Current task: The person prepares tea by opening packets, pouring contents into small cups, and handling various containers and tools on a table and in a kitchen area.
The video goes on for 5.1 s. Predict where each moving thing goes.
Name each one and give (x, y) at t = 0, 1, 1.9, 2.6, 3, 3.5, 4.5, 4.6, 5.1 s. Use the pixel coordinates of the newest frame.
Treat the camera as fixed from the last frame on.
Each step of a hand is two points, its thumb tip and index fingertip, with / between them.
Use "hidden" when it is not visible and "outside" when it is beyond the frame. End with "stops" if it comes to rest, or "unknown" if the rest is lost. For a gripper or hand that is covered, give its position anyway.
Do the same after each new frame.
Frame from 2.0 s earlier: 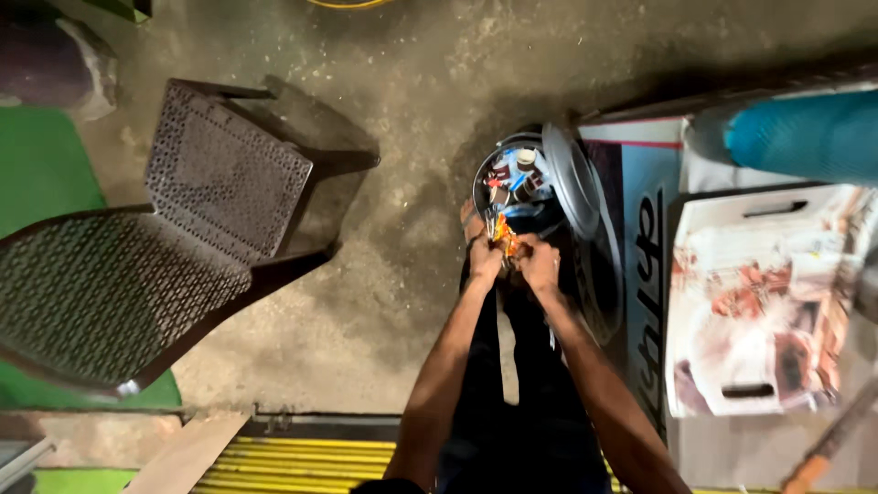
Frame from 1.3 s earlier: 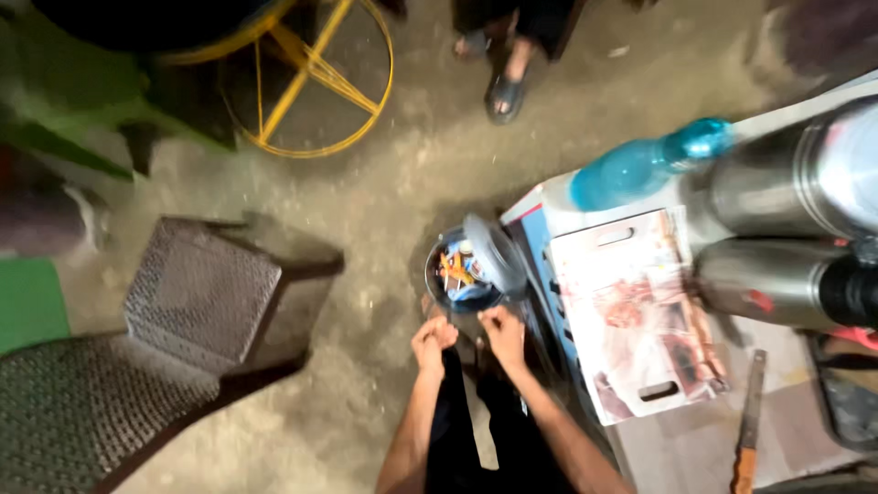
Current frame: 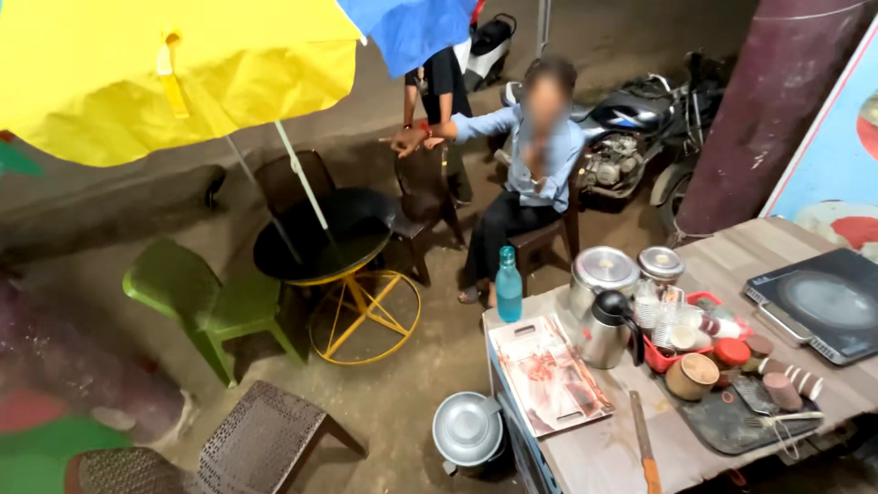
stack of paper cups in a clear plastic sleeve: (722, 327) (722, 327) (722, 327) (722, 327) (722, 327) (722, 327) (722, 327) (722, 327) (706, 306)
left hand: (488, 437)/(495, 447) (655, 429)/(655, 430) (635, 375)/(634, 375) (664, 354)/(681, 370) (689, 363)/(685, 363) (688, 368)/(697, 374) (698, 312)/(700, 314) (701, 293)/(681, 292) (718, 282)/(714, 279)
right hand: (488, 454)/(492, 469) (668, 436)/(673, 441) (638, 383)/(633, 390) (688, 371)/(682, 377) (701, 377)/(700, 375) (710, 377)/(706, 381) (750, 319)/(743, 321) (743, 295)/(736, 301) (720, 315)/(711, 289)

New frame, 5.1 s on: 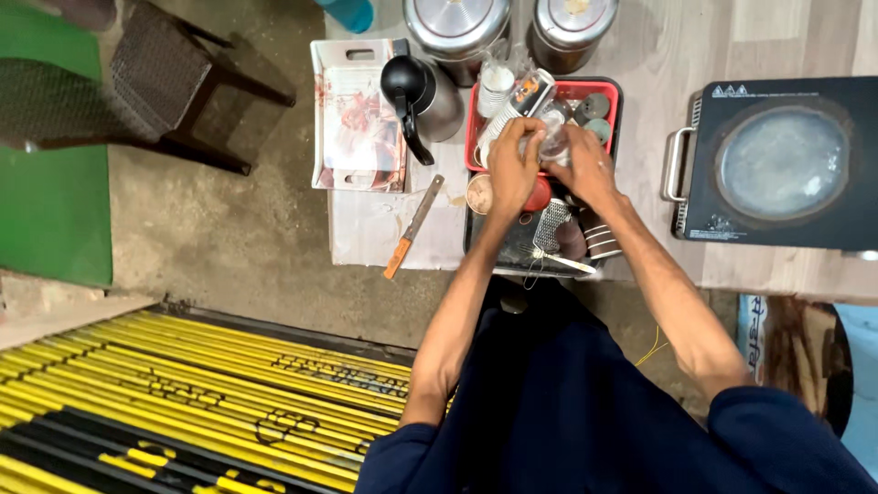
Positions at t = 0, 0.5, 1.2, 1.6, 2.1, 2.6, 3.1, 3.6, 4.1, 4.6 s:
stack of paper cups in a clear plastic sleeve: (553, 141) (562, 136) (414, 196) (355, 246) (341, 261) (382, 276) (412, 262) (444, 286) (447, 277) (469, 290)
left hand: (539, 133)/(538, 126) (550, 114)/(528, 97) (397, 209)/(379, 199) (344, 280)/(339, 265) (325, 298)/(317, 273) (393, 292)/(363, 264) (372, 276)/(370, 269) (405, 251)/(400, 244) (444, 297)/(417, 262) (462, 292)/(459, 269)
right hand: (545, 165)/(564, 125) (569, 131)/(557, 132) (433, 218)/(434, 213) (383, 258)/(391, 254) (373, 290)/(375, 291) (386, 304)/(341, 280) (405, 286)/(398, 245) (436, 284)/(430, 271) (442, 238)/(441, 254) (468, 225)/(462, 246)

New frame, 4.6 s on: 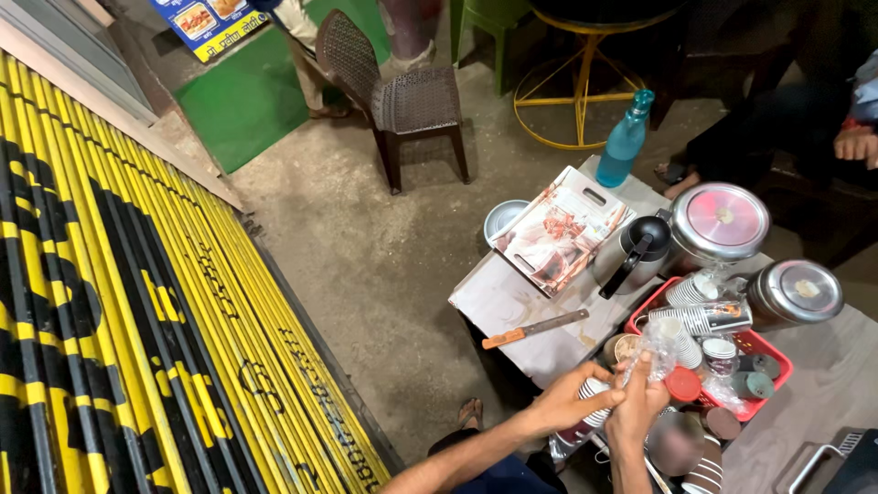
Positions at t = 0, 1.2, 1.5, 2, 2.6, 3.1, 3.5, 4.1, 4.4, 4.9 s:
stack of paper cups in a clear plastic sleeve: (593, 406) (453, 312) (450, 318) (454, 326) (517, 331) (729, 371) (715, 376) hidden hidden hidden
left hand: (618, 398)/(611, 381) (440, 322)/(434, 313) (409, 317)/(403, 299) (440, 324)/(438, 315) (508, 328)/(502, 319) (537, 344)/(539, 333) (524, 347)/(519, 338) (326, 255)/(328, 252) (255, 218)/(265, 214) (278, 143)/(277, 141)
right hand: (647, 356)/(623, 367) (455, 316)/(465, 280) (462, 320)/(472, 293) (447, 327)/(457, 301) (510, 339)/(523, 314) (698, 359)/(740, 361) (700, 367)/(726, 349) (451, 248)/(456, 241) (339, 211)/(345, 206) (306, 137)/(315, 134)

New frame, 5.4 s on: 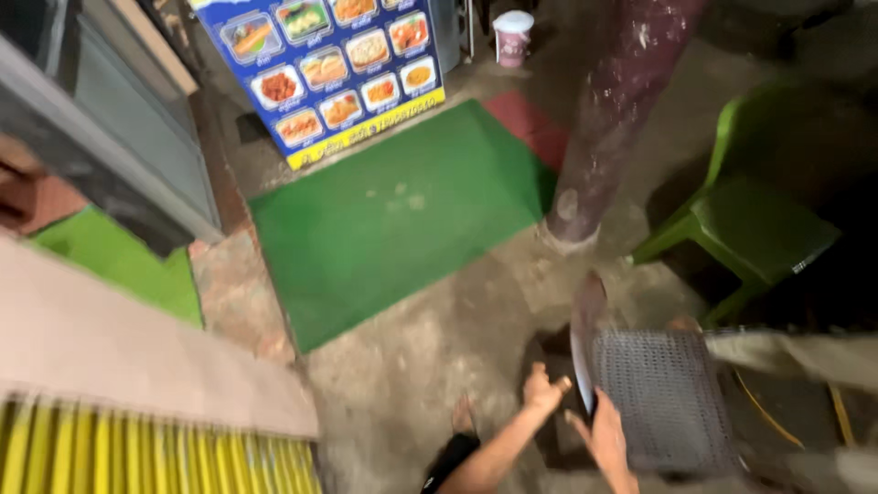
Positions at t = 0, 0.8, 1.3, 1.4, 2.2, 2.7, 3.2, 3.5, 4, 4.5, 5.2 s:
left hand: (574, 381)/(543, 362) (482, 165)/(483, 165) (437, 63)/(439, 63) (435, 45)/(438, 46) outside outside outside outside outside outside outside
right hand: (566, 412)/(597, 381) (522, 165)/(541, 160) (445, 40)/(446, 41) (447, 49)/(447, 54) outside outside outside outside outside outside outside

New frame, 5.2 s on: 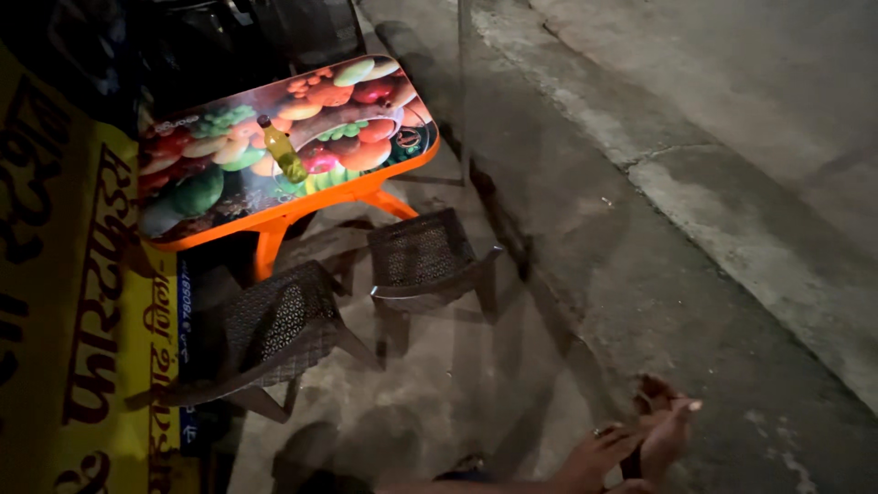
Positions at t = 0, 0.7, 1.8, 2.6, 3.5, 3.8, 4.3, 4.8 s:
left hand: (641, 473)/(646, 434) (647, 451)/(644, 408) (551, 435)/(545, 388) outside outside outside unknown
right hand: (700, 398)/(657, 381) (660, 391)/(648, 367) (536, 380)/(520, 352) outside outside outside unknown

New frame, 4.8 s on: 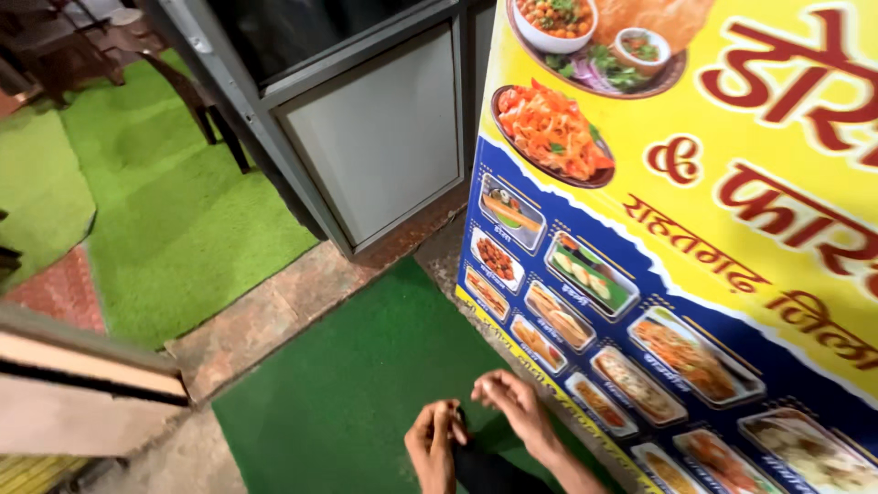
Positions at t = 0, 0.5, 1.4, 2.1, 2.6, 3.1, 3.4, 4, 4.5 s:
left hand: (442, 409)/(455, 408) (398, 222)/(401, 220) (468, 63)/(473, 64) (566, 16)/(572, 23) outside outside outside outside outside
right hand: (487, 384)/(478, 388) (414, 204)/(409, 209) (482, 80)/(483, 84) (536, 67)/(539, 75) (623, 7)/(621, 12) outside/(718, 5) outside outside outside

